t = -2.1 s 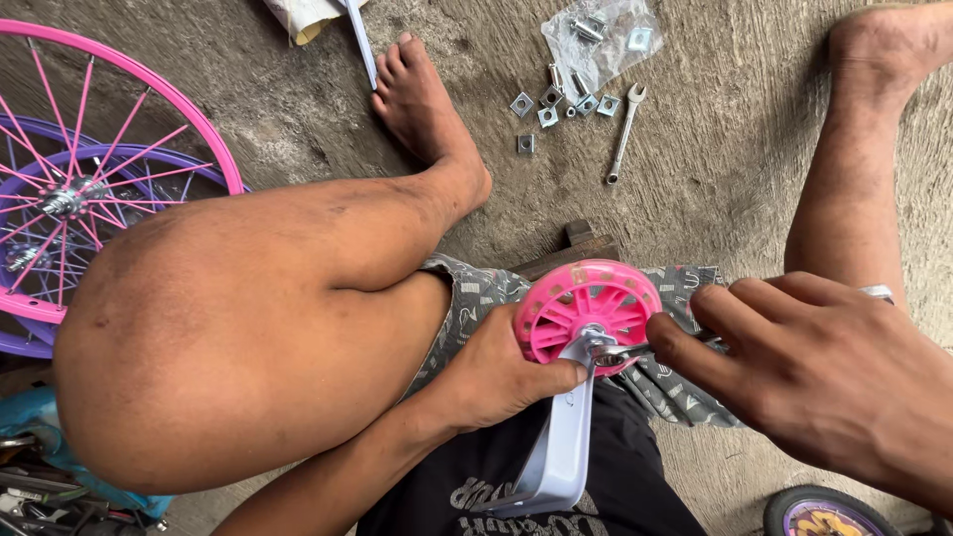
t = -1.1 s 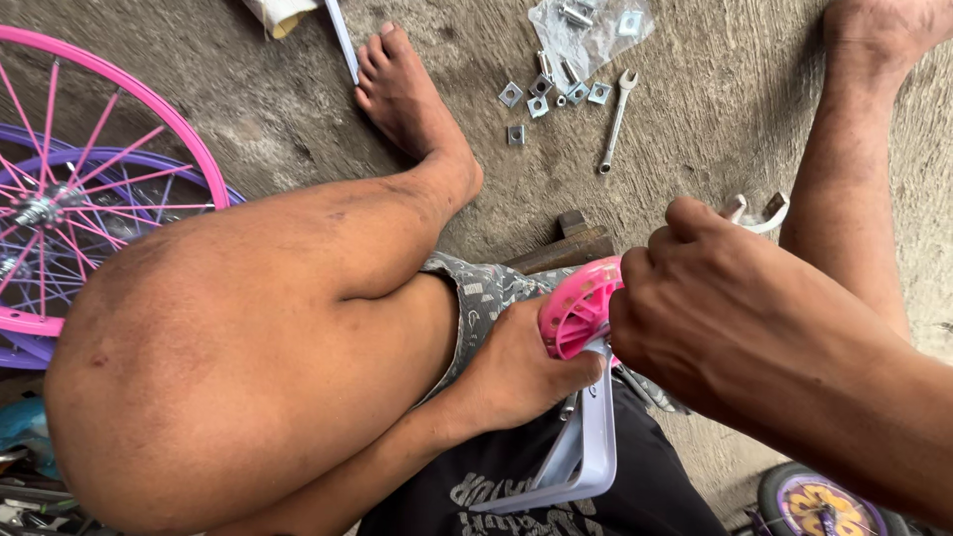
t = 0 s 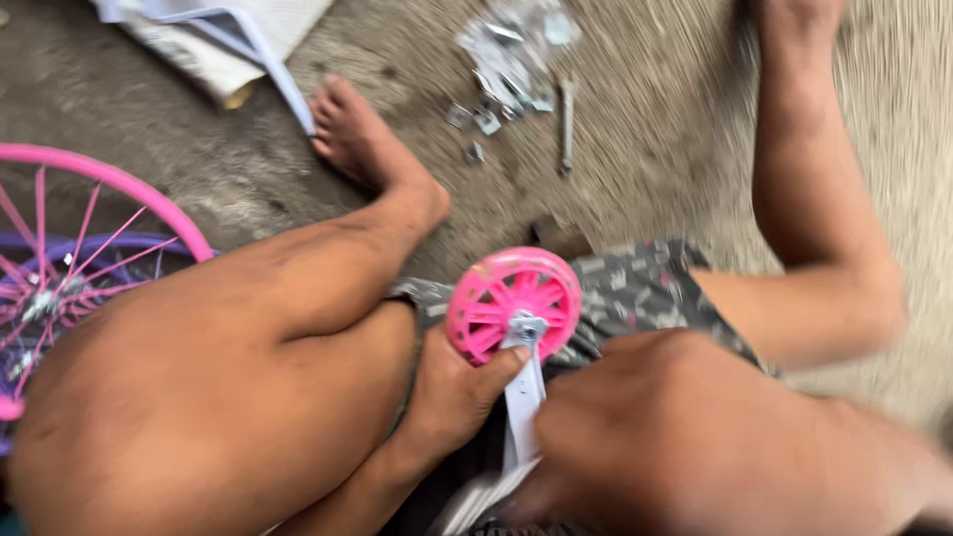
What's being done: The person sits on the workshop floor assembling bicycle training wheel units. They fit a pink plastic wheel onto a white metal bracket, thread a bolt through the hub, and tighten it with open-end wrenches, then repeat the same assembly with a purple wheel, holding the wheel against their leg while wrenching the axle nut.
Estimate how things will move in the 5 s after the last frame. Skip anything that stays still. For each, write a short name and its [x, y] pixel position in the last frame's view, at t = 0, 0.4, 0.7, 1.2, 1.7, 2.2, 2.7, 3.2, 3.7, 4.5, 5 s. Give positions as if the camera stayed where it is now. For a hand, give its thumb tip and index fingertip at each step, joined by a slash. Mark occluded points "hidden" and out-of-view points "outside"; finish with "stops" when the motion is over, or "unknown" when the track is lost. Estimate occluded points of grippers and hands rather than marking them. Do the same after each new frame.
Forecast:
pink training wheel with white bracket: [517, 320] [484, 336] [480, 333] [545, 309] [519, 313] [540, 314] [523, 312] [544, 320] [547, 321] [549, 323] [526, 307]
silver combination wrench: [547, 364] [518, 400] [518, 400] [624, 316] [596, 320] [617, 325] [563, 348] [615, 308] [616, 315] [608, 333] [568, 326]
left hand: [523, 353]/[523, 331] [497, 366]/[500, 333] [484, 358]/[485, 313] [545, 342]/[549, 301] [524, 338]/[534, 304] [528, 348]/[530, 312] [525, 327]/[531, 304] [537, 342]/[537, 320] [540, 345]/[545, 325] [538, 344]/[543, 323] [528, 331]/[535, 318]
right hand: [589, 477]/[609, 460] [540, 521]/[547, 491] outside/[578, 491] [636, 333]/[652, 298] [594, 324]/[580, 285] [601, 345]/[623, 325] [542, 347]/[545, 356] [588, 331]/[609, 307] [594, 329]/[613, 311] [598, 346]/[622, 319] [548, 327]/[563, 316]

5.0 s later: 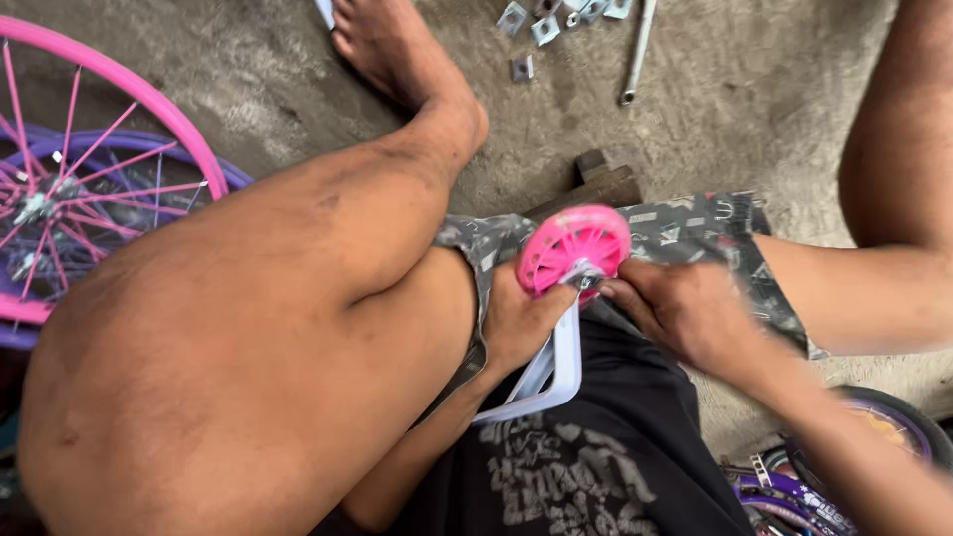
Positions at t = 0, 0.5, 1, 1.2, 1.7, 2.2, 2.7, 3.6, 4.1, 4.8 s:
pink training wheel with white bracket: [575, 264] [594, 277] [579, 258] [592, 272] [573, 260] [597, 280] [584, 272] [576, 259] [598, 270] [583, 252]
silver combination wrench: [614, 286] [654, 299] [608, 287] [640, 302] [612, 284] [661, 301] [632, 284] [626, 271] [658, 299] [607, 283]
left hand: [575, 291]/[583, 276] [583, 300]/[591, 271] [578, 287]/[586, 260] [587, 296]/[594, 271] [575, 288]/[575, 265] [587, 302]/[592, 275] [584, 292]/[593, 261] [578, 282]/[586, 260] [595, 294]/[600, 262] [587, 279]/[590, 257]
right hand: [601, 292]/[616, 279] [651, 318]/[667, 286] [596, 283]/[599, 295] [633, 317]/[674, 322] [598, 286]/[609, 277] [664, 320]/[697, 301] [628, 296]/[647, 278] [614, 282]/[630, 270] [650, 313]/[688, 312] [602, 271]/[609, 273]

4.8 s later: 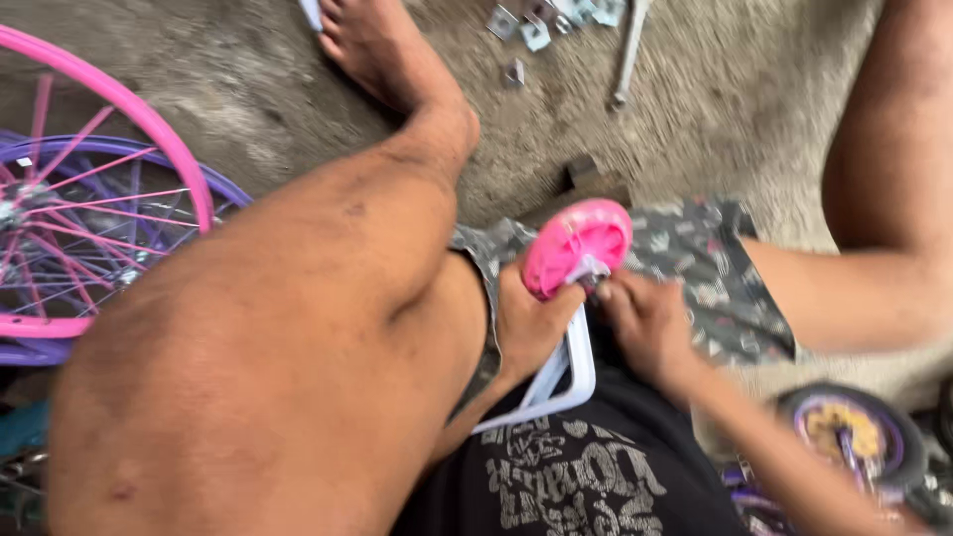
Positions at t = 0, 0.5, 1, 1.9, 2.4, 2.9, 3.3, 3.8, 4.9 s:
pink training wheel with white bracket: [578, 261] [600, 275] [588, 264] [581, 265] [605, 269] [611, 279] [601, 273] [614, 279] [609, 271]
silver combination wrench: [602, 290] [645, 291] [611, 294] [628, 273] [661, 302] [722, 263] [650, 285] [667, 303] [632, 304]
left hand: [583, 288]/[585, 265] [591, 299]/[597, 271] [587, 290]/[593, 259] [584, 287]/[592, 261] [598, 296]/[605, 251] [603, 307]/[603, 264] [602, 297]/[600, 264] [602, 303]/[606, 272] [603, 293]/[607, 253]
right hand: [597, 279]/[603, 280] [642, 307]/[675, 285] [607, 302]/[591, 328] [617, 288]/[654, 282] [665, 319]/[695, 319] [667, 289]/[705, 288] [636, 298]/[663, 290] [665, 320]/[697, 306] [635, 303]/[628, 325]

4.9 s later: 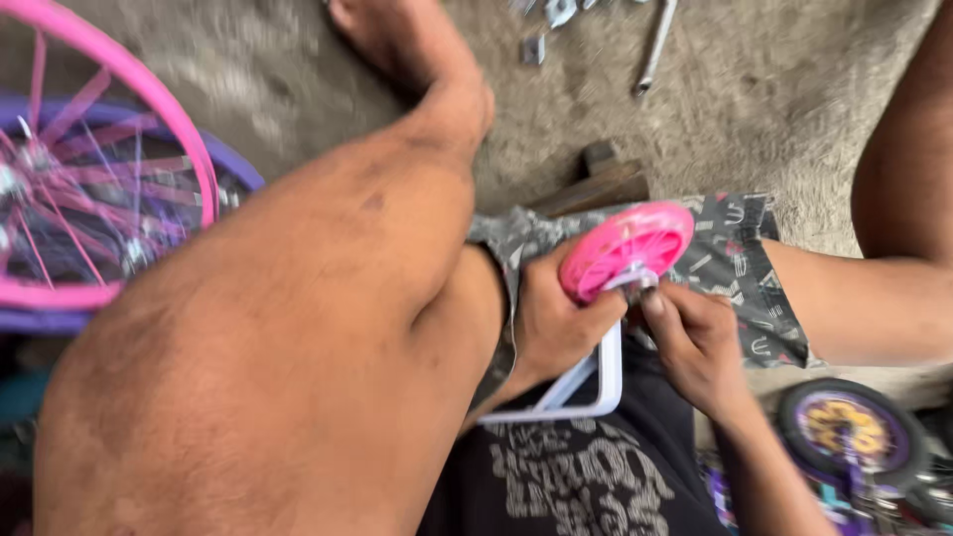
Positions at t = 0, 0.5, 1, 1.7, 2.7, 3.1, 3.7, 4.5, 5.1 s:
pink training wheel with white bracket: [625, 264] [620, 264] [617, 272] [624, 283] [609, 257] [607, 255] [618, 262] [609, 250] [694, 369]
silver combination wrench: [646, 298] [760, 253] [799, 294] [723, 314] [646, 307] [662, 325] [707, 276] [640, 301] [788, 301]
left hand: [617, 286]/[625, 245] [611, 292]/[622, 260] [609, 301]/[622, 263] [608, 311]/[620, 267] [600, 288]/[612, 262] [601, 288]/[614, 258] [600, 289]/[614, 255] [598, 280]/[612, 253] [686, 425]/[660, 299]
right hand: [649, 296]/[640, 318] [738, 269]/[752, 253] [890, 352]/[838, 341] [750, 341]/[718, 297] [664, 325]/[647, 329] [688, 343]/[657, 342] [729, 301]/[720, 254] [659, 325]/[652, 312] [774, 339]/[774, 321]

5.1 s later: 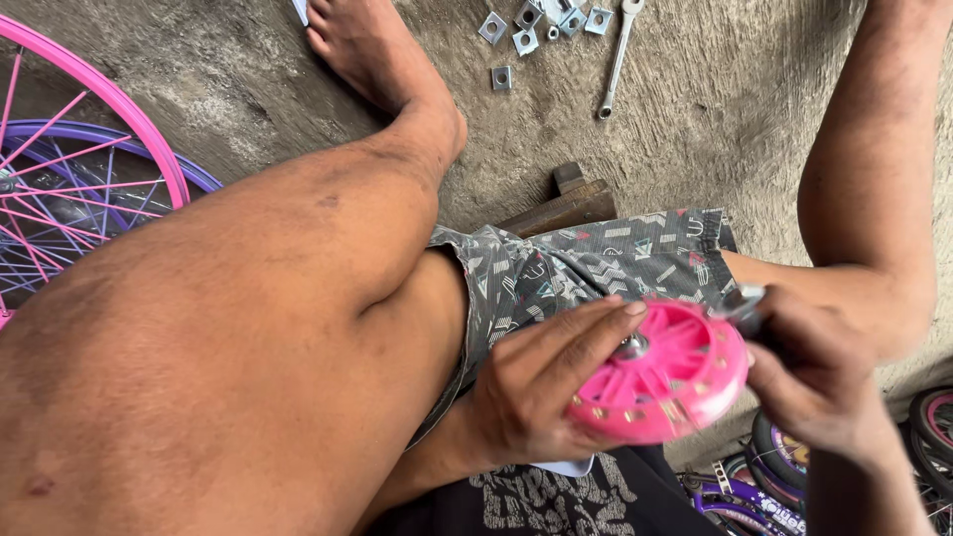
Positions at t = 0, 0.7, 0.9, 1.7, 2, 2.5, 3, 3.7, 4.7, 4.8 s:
pink training wheel with white bracket: [655, 372] [655, 388] [655, 396] [621, 351] [618, 337] [611, 330] [608, 333] [628, 354] [624, 339] [606, 328]
silver combination wrench: [744, 310] [763, 378] [768, 411] hidden hidden hidden hidden [717, 291] [670, 250] [657, 250]
left hand: [652, 430]/[620, 304] [664, 447]/[626, 341] [658, 445]/[638, 331] [603, 391]/[615, 301] [601, 382]/[604, 294] [595, 376]/[593, 291] [598, 382]/[592, 291] [625, 392]/[607, 309] [630, 431]/[597, 291] [634, 381]/[589, 265]
right hand: [734, 347]/[734, 330] [739, 382]/[744, 361] [742, 405]/[748, 380] [761, 520]/[775, 478] [726, 513]/[734, 453] outside/[735, 440] outside/[719, 427] [657, 309]/[655, 247] [661, 411]/[606, 248] [635, 394]/[604, 245]

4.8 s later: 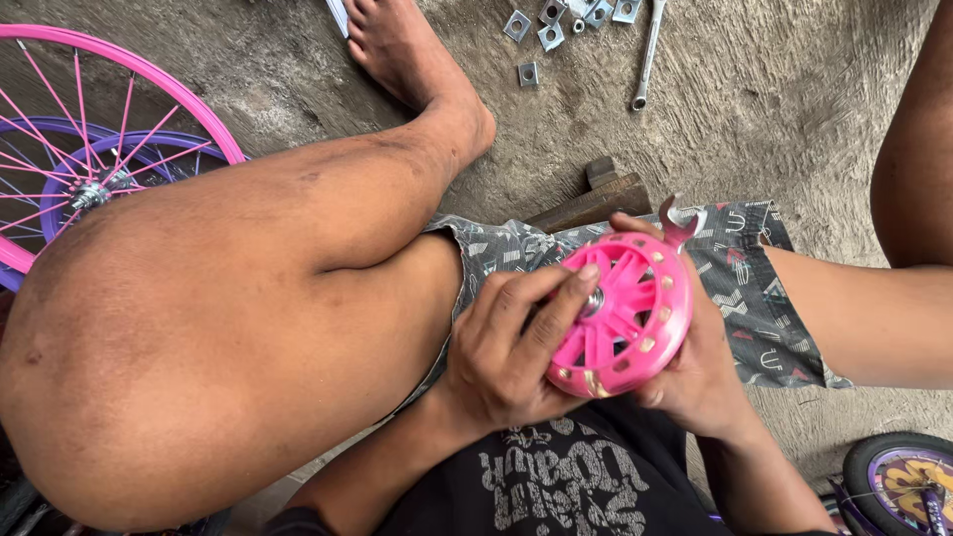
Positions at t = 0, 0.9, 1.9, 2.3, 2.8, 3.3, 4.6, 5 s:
pink training wheel with white bracket: [614, 316] [651, 344] [640, 363] [636, 361] [643, 347] [640, 343] [629, 329] [640, 338]
silver combination wrench: [676, 235] [722, 369] [700, 392] [692, 393] [795, 435] [795, 431] [671, 363] [702, 370]
left hand: [638, 371]/[589, 246] [652, 345]/[627, 344] [649, 362]/[619, 355] [645, 354]/[615, 356] [645, 340]/[629, 335] [646, 337]/[617, 337] [630, 313]/[614, 324] [644, 329]/[624, 332]
right hand: [640, 385]/[627, 234] [760, 407]/[751, 358] [746, 411]/[723, 386] [722, 418]/[732, 398] [802, 441]/[781, 413] [792, 477]/[791, 470] [671, 376]/[691, 372] [716, 389]/[747, 378]

